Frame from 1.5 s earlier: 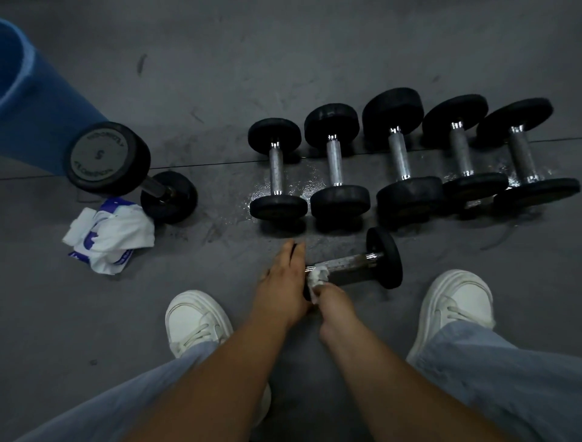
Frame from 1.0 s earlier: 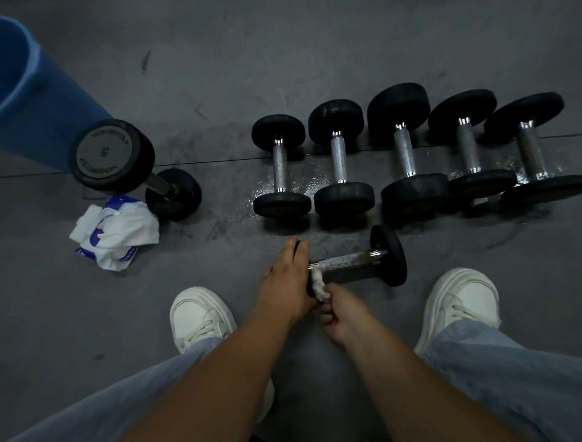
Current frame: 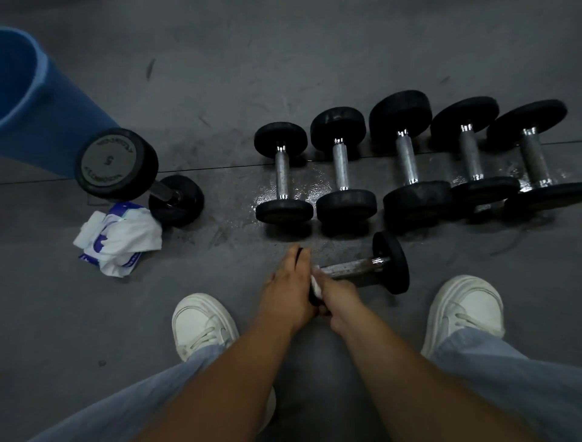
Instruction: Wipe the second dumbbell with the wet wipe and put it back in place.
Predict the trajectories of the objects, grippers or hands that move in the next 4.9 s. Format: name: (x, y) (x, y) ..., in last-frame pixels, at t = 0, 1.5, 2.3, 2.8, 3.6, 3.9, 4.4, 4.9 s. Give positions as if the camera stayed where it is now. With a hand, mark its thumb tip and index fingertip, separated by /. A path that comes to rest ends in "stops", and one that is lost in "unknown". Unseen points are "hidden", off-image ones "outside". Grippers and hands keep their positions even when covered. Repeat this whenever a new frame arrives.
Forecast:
white wet wipe: (316, 284) (321, 274) (319, 262) (323, 284) (318, 266) stops
left hand: (323, 302)/(306, 246) (325, 300)/(308, 248) (321, 298)/(307, 248) (322, 303)/(307, 248) (321, 300)/(307, 247) (316, 285)/(307, 246) (322, 300)/(307, 247) (321, 296)/(307, 247)
right hand: (311, 268)/(309, 282) (322, 279)/(314, 290) (306, 263)/(305, 278) (317, 292)/(319, 307) (307, 260)/(304, 277) (309, 266)/(302, 278) (313, 258)/(319, 286) (308, 269)/(302, 277)

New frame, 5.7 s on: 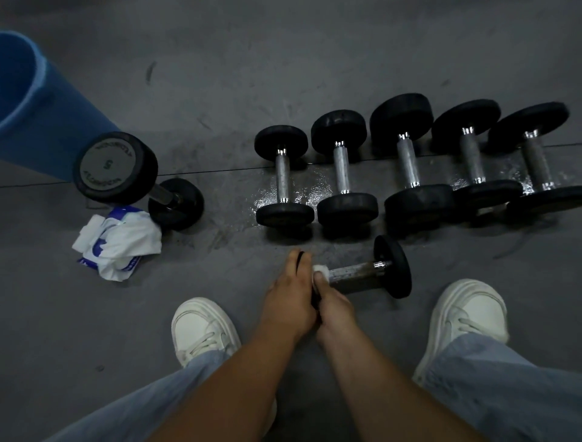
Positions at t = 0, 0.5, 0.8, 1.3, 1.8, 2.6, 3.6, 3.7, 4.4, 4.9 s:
white wet wipe: (320, 272) (321, 281) (320, 282) (320, 278) (318, 269) (344, 289) (372, 256) (373, 265) (377, 276) (373, 258)
left hand: (319, 294)/(307, 250) (318, 293)/(307, 251) (318, 292)/(308, 251) (318, 292)/(307, 251) (319, 293)/(308, 250) (318, 311)/(305, 252) (318, 308)/(302, 247) (316, 305)/(303, 247) (310, 298)/(303, 241) (311, 304)/(305, 246)
right hand: (312, 276)/(305, 279) (312, 284)/(304, 288) (312, 286)/(304, 289) (312, 282)/(307, 289) (311, 270)/(308, 279) (341, 287)/(334, 295) (371, 250)/(363, 258) (370, 260)/(364, 264) (369, 273)/(362, 270) (369, 249)/(361, 256)

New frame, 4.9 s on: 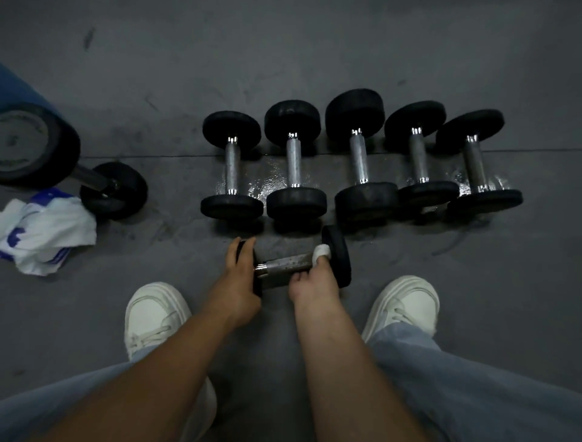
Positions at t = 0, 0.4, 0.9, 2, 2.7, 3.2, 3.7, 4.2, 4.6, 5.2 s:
white wet wipe: (321, 252) (321, 259) (318, 270) (318, 266) (321, 267) (321, 264) (322, 257) (325, 262) (325, 254) (327, 265)
right hand: (316, 244)/(310, 250) (319, 243)/(312, 248) (316, 267)/(317, 270) (319, 253)/(311, 255) (316, 268)/(311, 272) (315, 268)/(310, 268) (323, 248)/(310, 254) (316, 266)/(316, 255) (319, 247)/(312, 253) (320, 254)/(307, 261)

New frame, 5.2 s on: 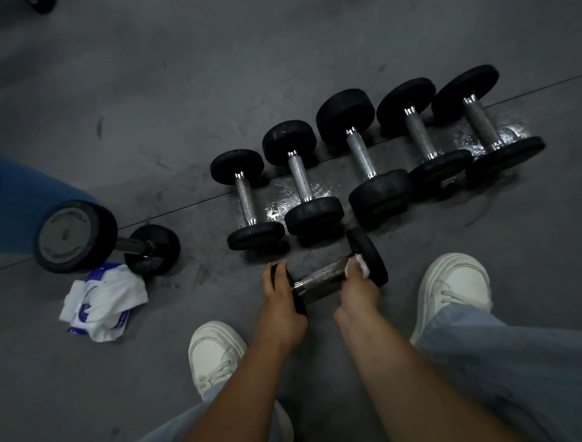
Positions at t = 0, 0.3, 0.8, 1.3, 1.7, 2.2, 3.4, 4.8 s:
white wet wipe: (359, 265) (362, 271) (347, 281) (353, 278) (352, 272) (359, 269) (338, 256) (343, 274)
right hand: (350, 257)/(339, 267) (350, 261)/(341, 265) (340, 287)/(338, 283) (348, 285)/(349, 283) (349, 271)/(351, 271) (348, 262)/(344, 259) (355, 238)/(343, 260) (347, 277)/(339, 270)

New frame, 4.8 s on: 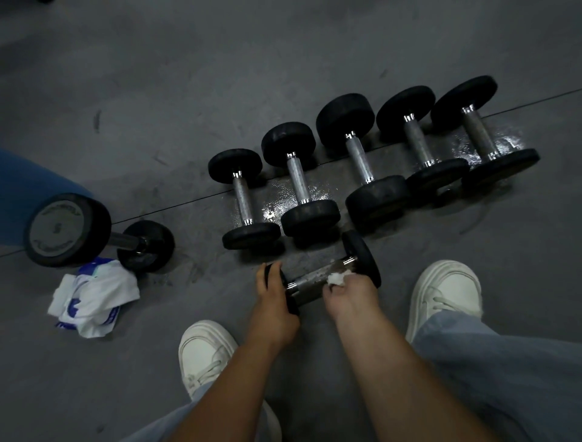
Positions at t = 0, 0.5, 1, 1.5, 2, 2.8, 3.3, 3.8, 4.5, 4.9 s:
white wet wipe: (337, 278) (347, 280) (337, 258) hidden hidden (308, 280) (294, 282) (292, 282) (307, 283) (324, 268)
left hand: (292, 316)/(280, 263) (293, 317)/(280, 263) (292, 312)/(277, 258) (290, 312)/(276, 257) (291, 313)/(279, 258) (290, 309)/(276, 254) (285, 287)/(274, 279) (284, 295)/(259, 269) (291, 306)/(255, 263) (295, 315)/(259, 268)
right hand: (341, 281)/(333, 273) (346, 284)/(340, 270) (338, 283)/(326, 255) (340, 270)/(330, 240) (334, 262)/(331, 239) (309, 282)/(302, 268) (299, 294)/(294, 292) (307, 286)/(306, 283) (307, 295)/(303, 289) (335, 294)/(325, 263)

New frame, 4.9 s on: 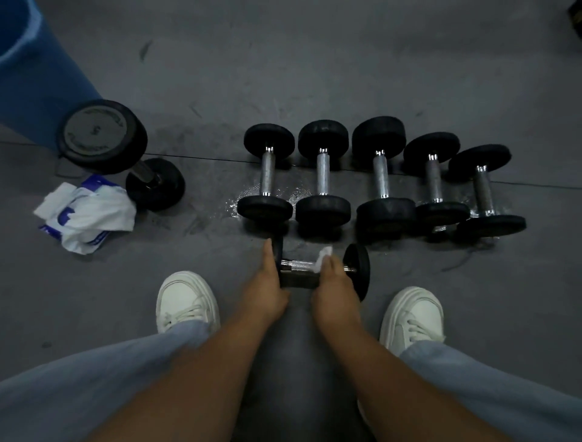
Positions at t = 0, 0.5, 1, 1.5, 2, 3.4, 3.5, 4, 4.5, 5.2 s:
small black dumbbell with chrome handle: (316, 268) (314, 264) (313, 258) (311, 254) (309, 257) (311, 261) (312, 260) (311, 258) (311, 255) (311, 262)
white wet wipe: (323, 258) (298, 253) (290, 253) (283, 249) (311, 249) (314, 256) (297, 263) (305, 253) (307, 245) (308, 260)
left hand: (286, 290)/(266, 237) (284, 272)/(259, 232) (284, 265)/(264, 226) (280, 270)/(261, 227) (277, 276)/(262, 236) (283, 276)/(260, 240) (282, 281)/(262, 238) (280, 278)/(259, 238) (279, 274)/(257, 233) (276, 282)/(266, 237)
right hand: (326, 283)/(325, 254) (308, 262)/(301, 253) (296, 260)/(289, 247) (289, 261)/(283, 247) (314, 258)/(308, 246) (318, 274)/(321, 250) (296, 278)/(296, 250) (308, 270)/(307, 254) (314, 262)/(312, 237) (317, 267)/(319, 246)

